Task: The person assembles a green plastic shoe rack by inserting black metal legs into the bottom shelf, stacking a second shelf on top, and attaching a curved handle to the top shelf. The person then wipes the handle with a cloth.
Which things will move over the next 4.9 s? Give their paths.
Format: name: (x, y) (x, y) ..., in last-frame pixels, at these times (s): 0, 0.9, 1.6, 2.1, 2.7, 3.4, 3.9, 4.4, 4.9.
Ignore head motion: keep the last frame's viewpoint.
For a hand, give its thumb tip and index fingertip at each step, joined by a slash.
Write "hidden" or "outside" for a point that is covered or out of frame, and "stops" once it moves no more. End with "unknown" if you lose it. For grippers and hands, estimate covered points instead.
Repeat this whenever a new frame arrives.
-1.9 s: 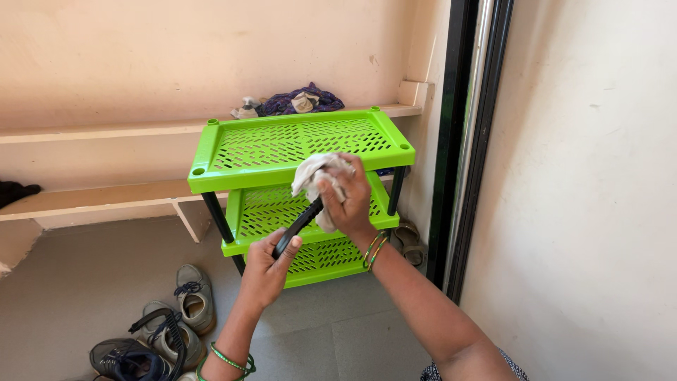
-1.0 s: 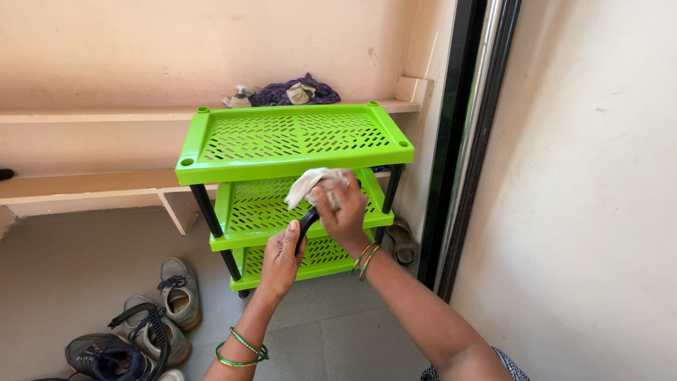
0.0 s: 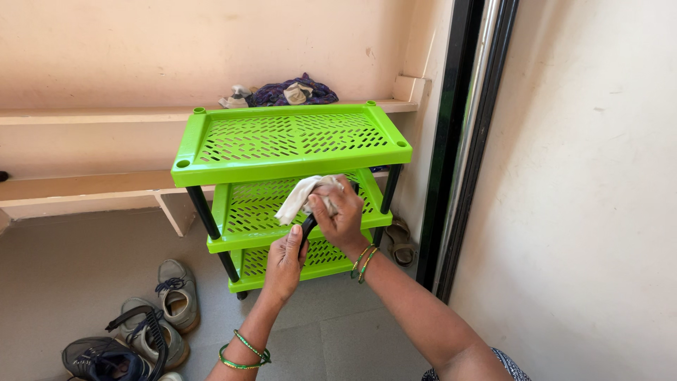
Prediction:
white wiping cloth: (307, 196) (290, 209) (346, 172) (350, 192) (345, 196) (298, 213) (304, 226) (318, 219) (323, 188)
black curved rack handle: (314, 219) (295, 235) (319, 205) (294, 178) (294, 179) (288, 175) (260, 210) (288, 235) (250, 220)
left hand: (294, 228)/(303, 256) (302, 240)/(291, 239) (304, 234)/(298, 251) (264, 214)/(256, 240) (263, 212)/(257, 236) (283, 233)/(280, 216) (279, 233)/(256, 206) (289, 246)/(269, 236) (264, 221)/(244, 230)
right hand: (313, 196)/(315, 191) (291, 214)/(297, 206) (352, 168)/(356, 166) (351, 184)/(353, 164) (365, 165)/(356, 169) (308, 197)/(291, 177) (293, 250)/(279, 202) (315, 249)/(300, 214) (302, 208)/(312, 179)

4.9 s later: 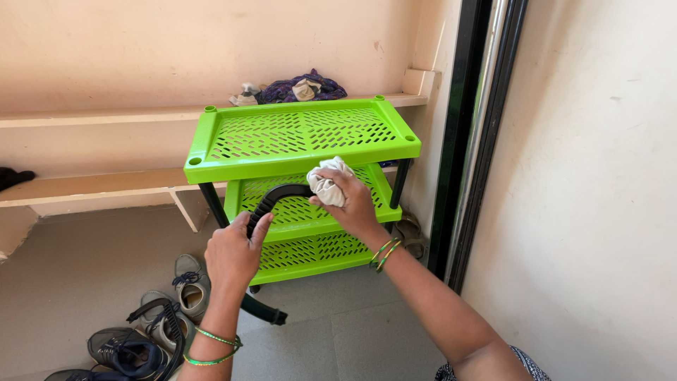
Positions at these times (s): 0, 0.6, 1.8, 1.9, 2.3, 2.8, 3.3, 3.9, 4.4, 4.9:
white wiping cloth: (329, 182) (340, 169) (336, 175) (332, 177) (354, 168) (369, 162) (324, 179) (299, 201) (293, 201) (241, 259)
black curved rack handle: (257, 215) (291, 218) (283, 218) (275, 218) (273, 190) (297, 149) (282, 150) (283, 145) (284, 133) (284, 133)
left hand: (271, 216)/(252, 225) (300, 222)/(290, 237) (295, 222)/(275, 230) (288, 220)/(268, 229) (242, 208)/(256, 222) (227, 210)/(255, 214) (243, 205)/(237, 189) (259, 183)/(259, 170) (250, 188)/(254, 157) (207, 194)/(191, 165)
right hand: (309, 202)/(318, 173) (320, 184)/(327, 162) (319, 202)/(330, 163) (318, 203)/(327, 163) (335, 170)/(352, 155) (368, 151)/(375, 146) (329, 188)/(339, 151) (292, 212)/(295, 161) (285, 207)/(288, 165) (238, 268)/(229, 244)

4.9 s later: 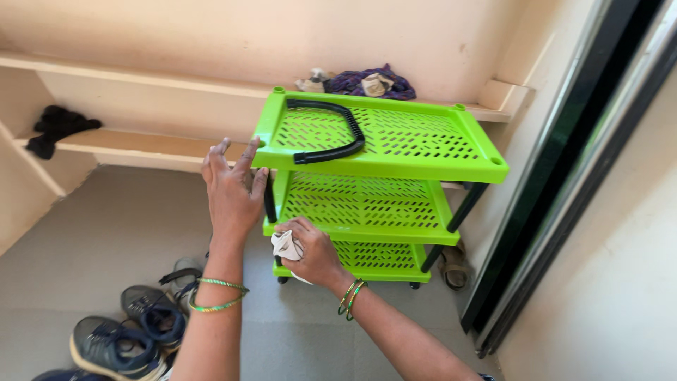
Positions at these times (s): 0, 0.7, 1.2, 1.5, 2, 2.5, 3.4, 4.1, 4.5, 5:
white wiping cloth: (287, 248) (246, 297) (248, 307) (257, 308) (276, 304) (300, 278) (408, 198) (371, 196) (417, 206) (373, 205)
black curved rack handle: (188, 274) (188, 274) (200, 262) (200, 262) (159, 277) (195, 278) (449, 219) (439, 198) (440, 210) (435, 203)
left hand: (266, 175)/(257, 142) (212, 293)/(207, 291) (233, 307)/(217, 295) (237, 307)/(216, 296) (187, 299)/(172, 292) (196, 263)/(192, 259) (369, 221)/(367, 213) (352, 229)/(352, 215) (359, 237)/(362, 217) (354, 225)/(353, 215)
right hand: (282, 257)/(277, 229) (240, 291)/(239, 277) (241, 299)/(241, 289) (250, 299)/(251, 289) (270, 294)/(273, 282) (293, 269)/(298, 254) (411, 174)/(412, 169) (351, 207)/(360, 189) (432, 164)/(426, 168) (357, 230)/(363, 192)

